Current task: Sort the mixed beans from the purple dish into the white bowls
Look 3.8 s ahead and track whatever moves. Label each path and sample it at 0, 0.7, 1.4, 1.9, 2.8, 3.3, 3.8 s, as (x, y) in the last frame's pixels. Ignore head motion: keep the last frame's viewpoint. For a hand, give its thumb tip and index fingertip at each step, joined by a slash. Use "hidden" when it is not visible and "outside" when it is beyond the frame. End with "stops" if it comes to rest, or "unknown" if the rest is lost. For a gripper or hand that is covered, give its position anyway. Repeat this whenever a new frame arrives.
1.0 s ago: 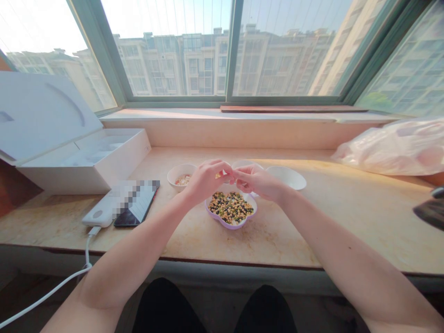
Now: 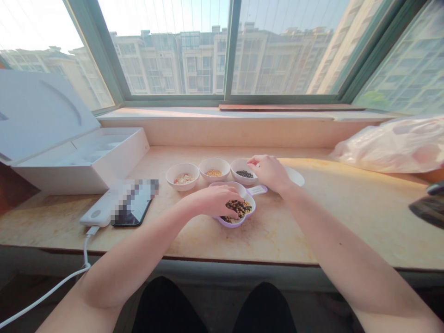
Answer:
small yellow bean: hidden hidden hidden hidden (224, 204) (225, 170) hidden
right hand: (250, 165)/(246, 167) (245, 167)/(244, 169) (229, 205)/(218, 200) unknown

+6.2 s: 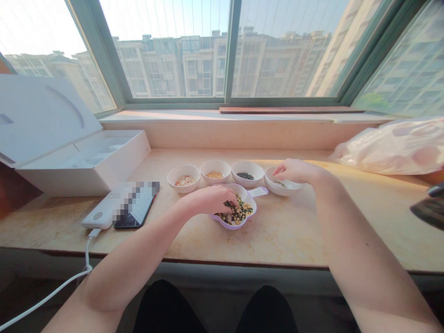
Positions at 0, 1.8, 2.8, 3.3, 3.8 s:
left hand: (231, 212)/(236, 213) (215, 173)/(218, 175) (223, 179)/(232, 180) (224, 173)/(226, 177) (212, 170)/(216, 170)
right hand: (275, 178)/(277, 179) (223, 213)/(219, 215) (222, 181)/(226, 190) (222, 186)/(220, 188) unknown

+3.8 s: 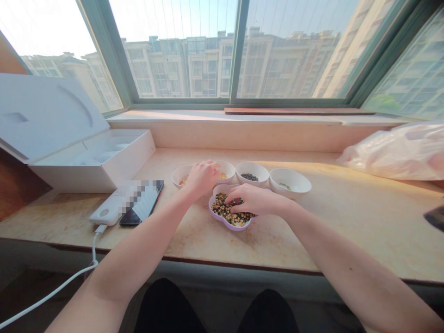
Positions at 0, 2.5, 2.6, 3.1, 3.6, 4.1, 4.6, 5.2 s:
small yellow bean: hidden hidden hidden (228, 207) (233, 178) (230, 175) hidden hidden
left hand: (216, 171)/(220, 171) (216, 170)/(218, 172) (216, 170)/(218, 173) (217, 171)/(220, 174) (236, 176)/(239, 180) (230, 175)/(236, 172) (216, 169)/(220, 169) (219, 172)/(222, 171)

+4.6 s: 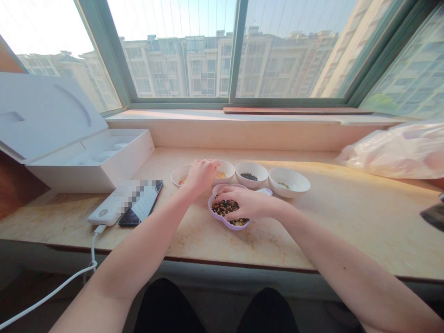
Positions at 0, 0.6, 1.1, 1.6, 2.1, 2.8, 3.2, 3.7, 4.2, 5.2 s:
small yellow bean: hidden hidden (223, 205) (225, 188) (233, 172) hidden hidden hidden hidden hidden
small yellow bean: hidden hidden hidden hidden hidden hidden (226, 205) (224, 194) (229, 171) hidden
left hand: (215, 169)/(219, 169) (218, 171)/(221, 171) (218, 173)/(223, 171) (223, 173)/(231, 172) (234, 176)/(235, 178) (216, 170)/(217, 174) (215, 170)/(217, 174) (218, 173)/(224, 175) (231, 178)/(235, 181) (215, 170)/(216, 176)
right hand: (224, 221)/(213, 209) (225, 212)/(223, 217) (226, 208)/(221, 213) (224, 190)/(227, 196) (232, 169)/(233, 188) (227, 216)/(223, 212) (230, 208)/(225, 213) (226, 195)/(225, 199) (229, 175)/(234, 187) unknown

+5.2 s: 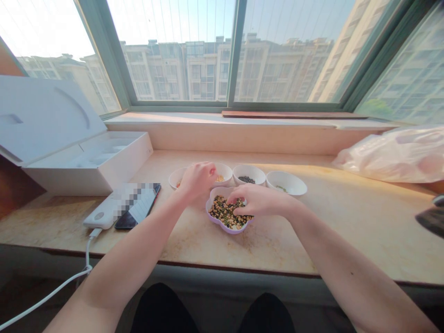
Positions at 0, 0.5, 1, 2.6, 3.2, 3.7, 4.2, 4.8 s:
left hand: (213, 173)/(214, 178) (211, 172)/(211, 176) (212, 172)/(213, 175) (212, 173)/(217, 174) (215, 175)/(218, 175) (216, 175)/(220, 175) stops

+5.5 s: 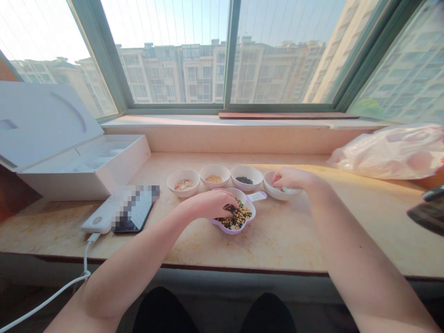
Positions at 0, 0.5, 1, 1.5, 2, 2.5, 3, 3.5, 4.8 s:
left hand: (230, 214)/(235, 216) (229, 211)/(233, 218) (230, 200)/(232, 207) (213, 176)/(213, 182) (213, 177)/(213, 185) (214, 178)/(215, 185) (214, 178)/(214, 187) (229, 187)/(227, 193) (212, 175)/(217, 178)

